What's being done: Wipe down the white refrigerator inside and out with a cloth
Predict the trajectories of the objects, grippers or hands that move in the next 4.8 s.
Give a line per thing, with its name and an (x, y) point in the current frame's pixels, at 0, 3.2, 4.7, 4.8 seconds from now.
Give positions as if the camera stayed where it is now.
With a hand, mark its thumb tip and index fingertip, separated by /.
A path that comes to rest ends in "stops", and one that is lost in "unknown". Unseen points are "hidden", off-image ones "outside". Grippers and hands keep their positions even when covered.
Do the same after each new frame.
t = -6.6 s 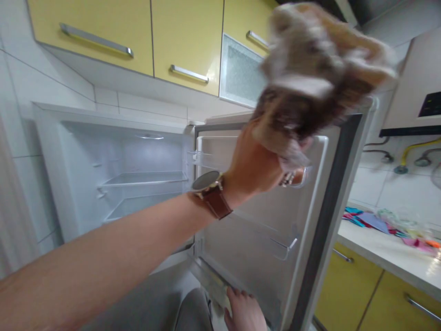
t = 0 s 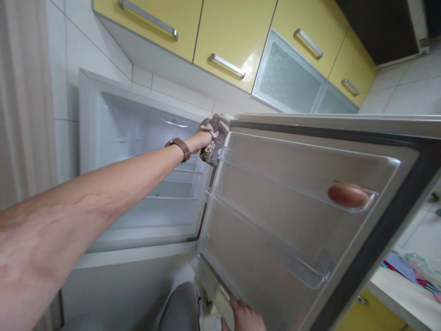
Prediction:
brown and beige patterned cloth: (214, 140) outside (439, 126) outside
left hand: (220, 132)/(221, 129) (211, 291)/(218, 279) (216, 286)/(218, 282) (216, 286)/(218, 281)
right hand: (230, 321)/(228, 302) outside outside outside/(434, 146)

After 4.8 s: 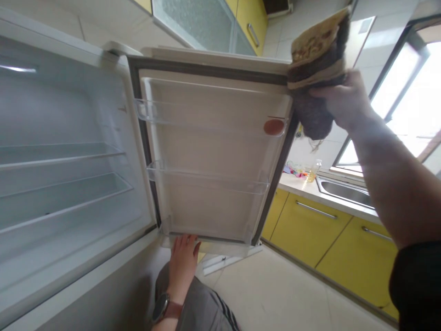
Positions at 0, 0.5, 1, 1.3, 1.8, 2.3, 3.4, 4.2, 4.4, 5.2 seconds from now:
brown and beige patterned cloth: (317, 70) (291, 165) (266, 227) (275, 200) (294, 160) (265, 229) (267, 217) (194, 199) (177, 201) (240, 202)
left hand: (197, 242)/(197, 238) (198, 243)/(198, 238) (194, 246)/(196, 238) (194, 248)/(197, 239) (193, 251)/(197, 239) (195, 251)/(199, 238) stops
right hand: (316, 85)/(308, 81) (282, 172)/(283, 167) (261, 234)/(259, 235) (272, 198)/(274, 197) (283, 162)/(284, 161) (257, 234)/(258, 235) (260, 222)/(263, 223) (190, 209)/(183, 208) (171, 212)/(166, 211) (245, 217)/(234, 207)

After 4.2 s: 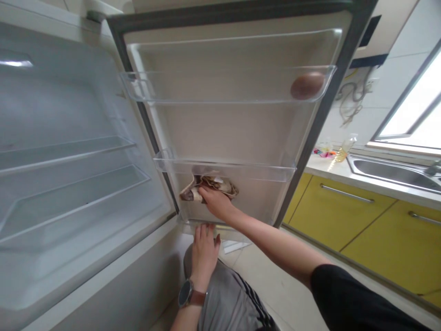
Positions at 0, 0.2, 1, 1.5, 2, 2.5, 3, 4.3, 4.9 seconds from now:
brown and beige patterned cloth: (209, 188) (192, 190) (259, 190) (262, 212) (362, 154) (300, 130) hidden (257, 141) (287, 230)
left hand: (215, 235)/(214, 226) (213, 236)/(213, 227) (216, 237)/(217, 226) (218, 237)/(218, 224) (218, 238)/(217, 224) (217, 238)/(218, 223) (220, 233)/(221, 219) (220, 244)/(220, 219) (225, 240)/(224, 216)
right hand: (206, 198)/(199, 197) (188, 201)/(183, 200) (265, 205)/(253, 195) (268, 204)/(266, 199) (363, 149)/(367, 141) (285, 149)/(274, 143) unknown

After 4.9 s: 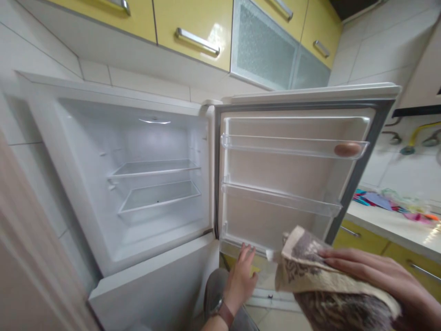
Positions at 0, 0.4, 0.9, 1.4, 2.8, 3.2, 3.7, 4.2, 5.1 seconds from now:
brown and beige patterned cloth: (327, 285) (255, 307) (212, 330) (208, 329) (211, 330) (210, 330) outside (194, 320) (179, 224)
left hand: (254, 276)/(256, 249) (243, 277)/(260, 297) (197, 299)/(203, 291) (189, 300)/(186, 299) (195, 327)/(192, 324) (191, 320)/(188, 300) outside/(213, 324) (183, 298)/(185, 291) (146, 253)/(148, 245)

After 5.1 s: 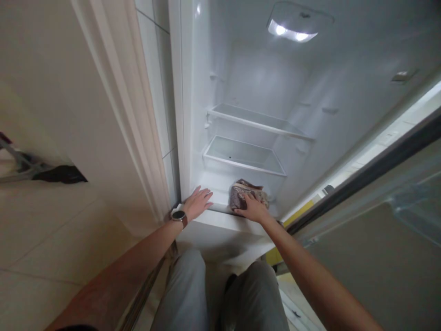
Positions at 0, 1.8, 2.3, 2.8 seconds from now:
left hand: (211, 204)/(215, 196) (209, 217)/(213, 198) (208, 216)/(213, 199) (208, 213)/(214, 198)

